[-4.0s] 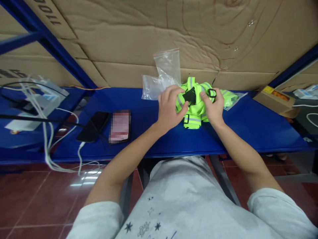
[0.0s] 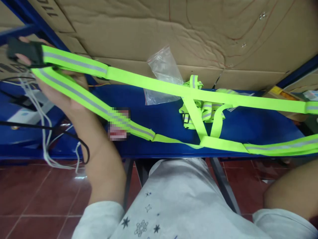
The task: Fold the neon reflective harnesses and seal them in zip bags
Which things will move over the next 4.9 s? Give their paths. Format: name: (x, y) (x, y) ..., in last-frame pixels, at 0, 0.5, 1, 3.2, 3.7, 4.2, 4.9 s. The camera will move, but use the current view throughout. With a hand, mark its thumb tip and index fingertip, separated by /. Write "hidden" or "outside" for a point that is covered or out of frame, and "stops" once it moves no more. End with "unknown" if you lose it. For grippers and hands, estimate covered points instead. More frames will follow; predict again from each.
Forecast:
neon reflective harness with black buckle: (194, 113) (198, 116) (205, 123) (196, 125) (201, 123) (205, 125) (198, 123)

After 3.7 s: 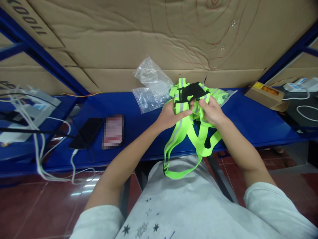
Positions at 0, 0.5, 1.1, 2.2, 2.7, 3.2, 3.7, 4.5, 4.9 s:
neon reflective harness with black buckle: (190, 121) (193, 122) (187, 121) (159, 92) (152, 100) (173, 102) (173, 132) (183, 132) (184, 129)
left hand: (193, 112)/(191, 102) (188, 103)/(188, 109) (191, 110)/(187, 102) (152, 71)/(160, 66) (132, 75)/(155, 69) (178, 75)/(175, 68) (184, 108)/(183, 100) (195, 121)/(196, 114) (191, 121)/(194, 111)
right hand: (200, 100)/(194, 103) (197, 108)/(192, 113) (192, 105)/(186, 109) (191, 147)/(182, 134) (196, 167)/(182, 152) (179, 115)/(165, 105) (194, 84)/(182, 96) (190, 95)/(192, 97) (195, 94)/(196, 96)

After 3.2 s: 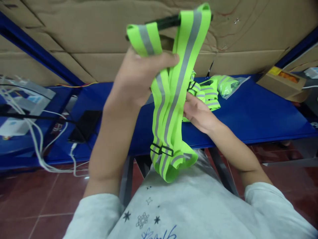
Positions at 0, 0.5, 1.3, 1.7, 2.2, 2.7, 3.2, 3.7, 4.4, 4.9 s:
neon reflective harness with black buckle: (173, 93) (174, 127) (184, 127) (186, 124) (184, 124) (182, 124) (182, 128) (180, 124) (186, 116) (186, 119)
left hand: (179, 56)/(175, 47) (186, 99)/(185, 90) (198, 115)/(200, 106) (194, 115)/(198, 103) (198, 110)/(198, 103) (194, 109)/(196, 104) (193, 100)/(200, 102) (188, 92)/(194, 94) (197, 111)/(201, 103) (187, 85)/(199, 96)
right hand: (180, 109)/(165, 97) (199, 69)/(184, 85) (194, 84)/(196, 86) (200, 82)/(201, 85) (195, 84)/(196, 83) (195, 90)/(192, 84) (193, 92)/(191, 85) (198, 98)/(197, 69) (199, 88)/(195, 76) (200, 92)/(185, 89)

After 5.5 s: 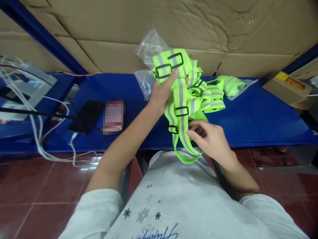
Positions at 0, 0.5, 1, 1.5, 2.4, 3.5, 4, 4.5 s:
neon reflective harness with black buckle: (178, 93) (177, 89) (178, 87) (177, 88) (176, 94) (176, 92) (173, 91) (173, 86)
left hand: (178, 68)/(181, 72) (175, 69)/(178, 72) (175, 67)/(180, 69) (170, 65)/(179, 63) (169, 69)/(173, 71) unknown
right hand: (186, 132)/(189, 128) (182, 109)/(185, 103) (182, 105)/(188, 102) (180, 109)/(183, 91) (184, 114)/(189, 99) (187, 113)/(190, 106) (196, 116)/(192, 113) (191, 131)/(185, 130)

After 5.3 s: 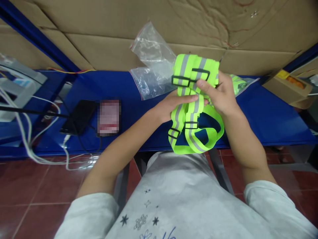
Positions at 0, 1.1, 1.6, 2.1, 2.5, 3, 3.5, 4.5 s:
neon reflective harness with black buckle: (194, 96) (209, 82) (217, 76) (224, 71) (206, 87) (235, 71) (246, 66) (240, 75)
left hand: (203, 97)/(205, 96) (189, 102)/(208, 107) unknown
right hand: (198, 80)/(197, 81) (217, 79)/(218, 72) unknown

